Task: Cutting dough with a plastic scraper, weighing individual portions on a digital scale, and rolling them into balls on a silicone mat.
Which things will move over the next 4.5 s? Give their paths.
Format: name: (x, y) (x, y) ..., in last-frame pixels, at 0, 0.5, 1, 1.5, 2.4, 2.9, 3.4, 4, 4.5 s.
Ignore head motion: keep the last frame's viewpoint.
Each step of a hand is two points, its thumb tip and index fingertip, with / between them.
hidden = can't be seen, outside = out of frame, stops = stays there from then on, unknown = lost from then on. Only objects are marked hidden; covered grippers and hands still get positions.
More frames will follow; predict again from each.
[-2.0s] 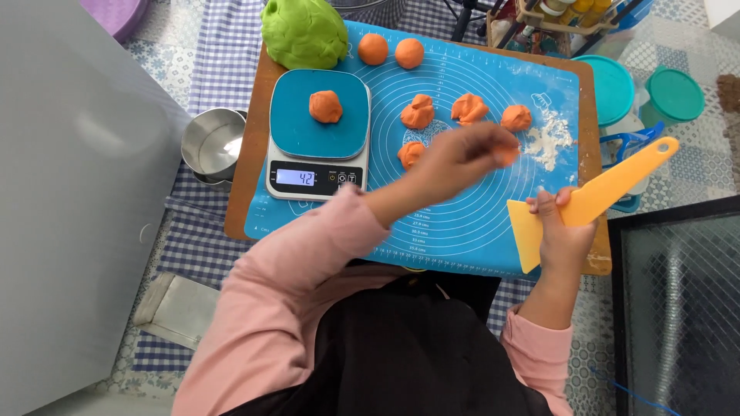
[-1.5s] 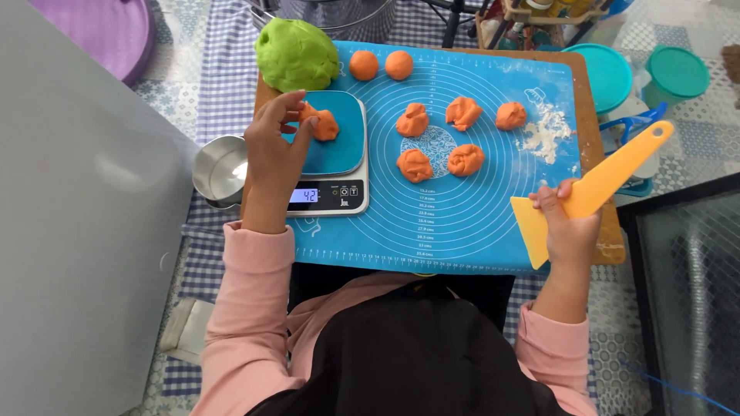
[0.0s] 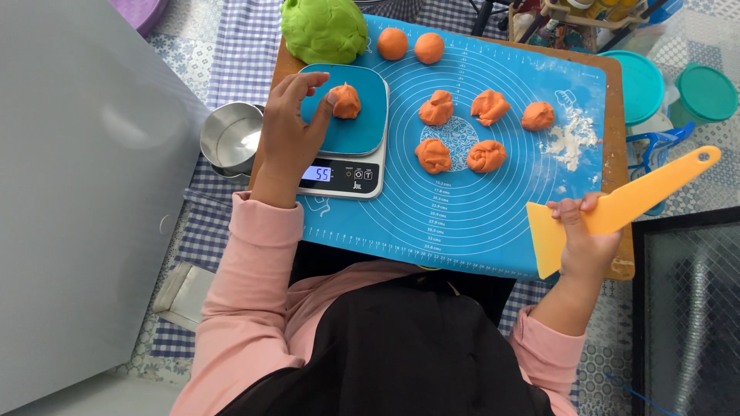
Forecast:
yellow plastic scraper: (613, 211) (632, 246) (646, 285) (612, 218) (601, 189) (599, 192) (591, 193) (597, 196) (600, 198)
small orange dough piece: hidden hidden hidden (531, 216) (540, 198) (379, 99) (338, 100) hidden hidden
left hand: (334, 93)/(328, 79) (385, 119)/(386, 101) (525, 230)/(539, 205) (532, 223)/(530, 218) (534, 202)/(532, 198) (380, 102)/(385, 96) (345, 112)/(343, 104) (350, 119)/(334, 85) (343, 114)/(331, 86)
right hand: (564, 197)/(581, 207) (575, 221)/(595, 234) (601, 249)/(613, 264) (562, 198)/(576, 214) (552, 180)/(564, 192) (550, 182)/(566, 195) (545, 187)/(560, 196) (547, 187)/(563, 199) (549, 189)/(565, 200)

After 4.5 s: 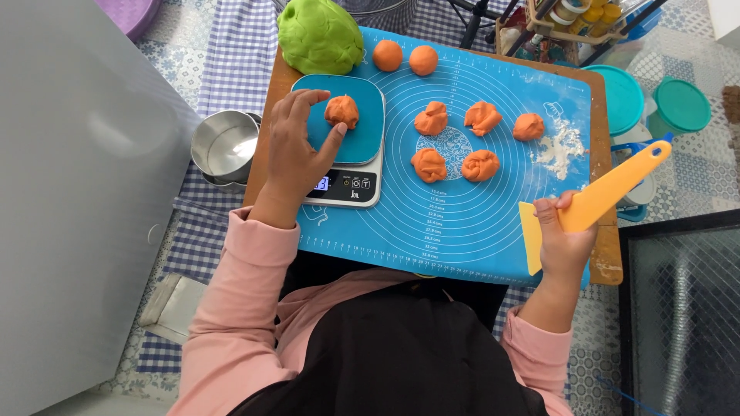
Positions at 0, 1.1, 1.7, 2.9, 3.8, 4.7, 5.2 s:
left hand: (341, 122)/(329, 95) (339, 120)/(328, 94) (338, 118)/(327, 93) (336, 119)/(325, 97) (319, 110)/(325, 97) stops

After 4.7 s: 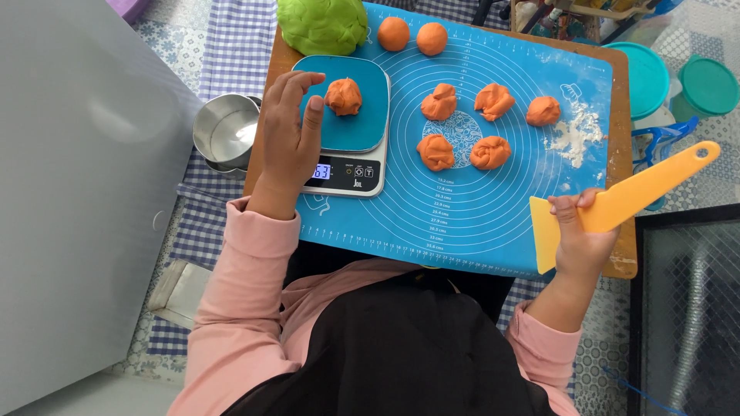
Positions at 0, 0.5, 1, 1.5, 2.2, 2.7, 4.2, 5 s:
yellow plastic scraper: (613, 207) (613, 208) (615, 211) (619, 240) (617, 240) (618, 240) (635, 260) (585, 200)
small orange dough piece: hidden hidden hidden hidden hidden (327, 96) (526, 221) (519, 221)
left hand: (317, 97)/(324, 80) (315, 96)/(323, 80) (341, 100)/(338, 84) (424, 133)/(425, 95) (350, 103)/(333, 86) (349, 108)/(328, 79) (526, 231)/(525, 228) (516, 231)/(523, 213)
right hand: (560, 195)/(580, 202) (560, 195)/(580, 203) (562, 200)/(580, 209) (561, 223)/(578, 238) (556, 224)/(576, 237) (561, 224)/(579, 237) (573, 231)/(589, 249) (539, 194)/(553, 203)

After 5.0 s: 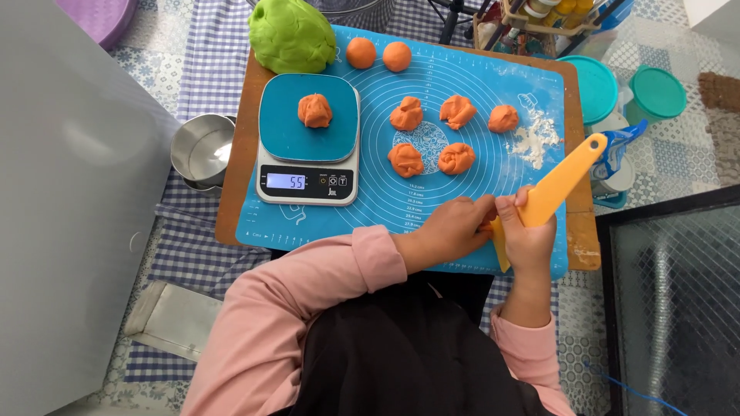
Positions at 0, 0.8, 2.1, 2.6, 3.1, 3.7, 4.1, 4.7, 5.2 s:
yellow plastic scraper: (542, 201) (531, 205) (539, 207) (538, 207) (544, 208) (552, 214) (566, 231) (575, 260) (608, 289)
lumpy orange dough portion: (314, 111) (314, 111) (314, 111) (313, 113) (261, 97) (441, 133) (504, 157) (497, 159) (497, 159)
left hand: (485, 235)/(489, 217) (305, 103)/(303, 96) (275, 109)/(284, 96) (318, 124)/(305, 96) (253, 103)/(249, 76) (443, 143)/(450, 93) (494, 161)/(504, 153) (503, 197)/(539, 181) (509, 231)/(516, 215)
right hand: (501, 198)/(515, 205) (490, 202)/(504, 209) (497, 205)/(513, 211) (496, 204)/(510, 210) (501, 205)/(515, 211) (504, 208)/(520, 216) (516, 221)/(533, 232) (516, 237)/(532, 253) (566, 254)/(577, 265)

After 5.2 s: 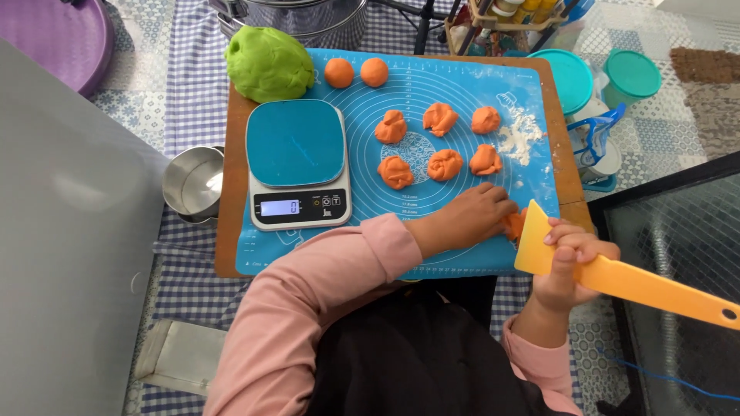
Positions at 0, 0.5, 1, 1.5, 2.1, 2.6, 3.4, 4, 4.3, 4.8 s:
yellow plastic scraper: (613, 277) (612, 271) (615, 252) (593, 211) (589, 199) (612, 248) (616, 266) (585, 236) (593, 237) (586, 223)
lumpy orange dough portion: (515, 225) (517, 234) (509, 229) (513, 226) (520, 235) (521, 232) (510, 213) (488, 201) (481, 191) (490, 203)
left hand: (509, 227)/(514, 211) (510, 237)/(522, 225) (502, 235)/(518, 213) (505, 235)/(518, 212) (506, 232)/(526, 220) (515, 238)/(521, 216) (513, 200)/(507, 209) (520, 216)/(490, 205) (494, 199)/(489, 167) (522, 212)/(494, 213)
right hand: (567, 246)/(579, 256) (586, 232)/(594, 251) (575, 221)/(583, 232) (560, 194)/(566, 210) (552, 186)/(560, 200) (574, 226)/(582, 237) (593, 231)/(599, 247) (551, 206)/(560, 217) (558, 206)/(567, 218) (550, 197)/(562, 209)

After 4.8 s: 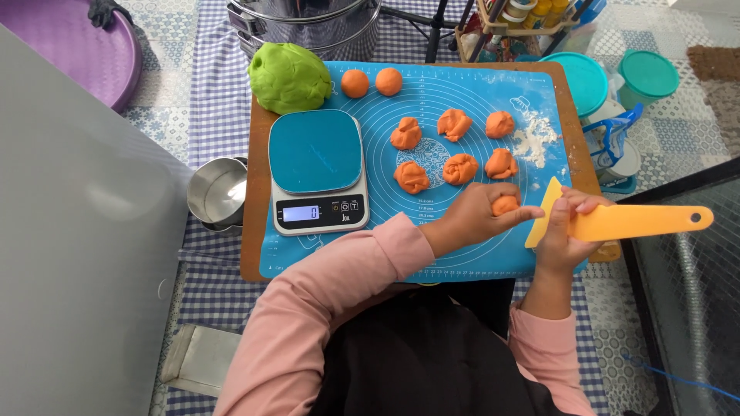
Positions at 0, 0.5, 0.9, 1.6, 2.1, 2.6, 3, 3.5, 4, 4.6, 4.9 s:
yellow plastic scraper: (604, 223) (608, 226) (611, 225) (606, 226) (555, 201) (571, 192) (561, 190) (545, 192) (503, 171) (486, 173) (512, 167)
lumpy orange dough portion: (505, 206) (332, 118) (307, 140) (313, 147) stops
left hand: (538, 213)/(510, 215) (345, 125)/(331, 110) (317, 140)/(304, 121) (313, 139)/(287, 112) (496, 262)/(504, 230) (531, 261)/(528, 249) (540, 261)/(539, 239) (547, 266)/(537, 241) (512, 259)/(487, 255) (511, 257)/(526, 227) (503, 243)/(484, 235)
right hand: (566, 198)/(579, 210) (580, 201)/(591, 213) (580, 199)/(592, 211) (580, 201)/(593, 212) (513, 190)/(529, 199) (524, 183)/(540, 188) (516, 182)/(531, 189) (507, 183)/(525, 190) (480, 184)/(503, 177) (474, 188)/(495, 175) (485, 182)/(510, 174)

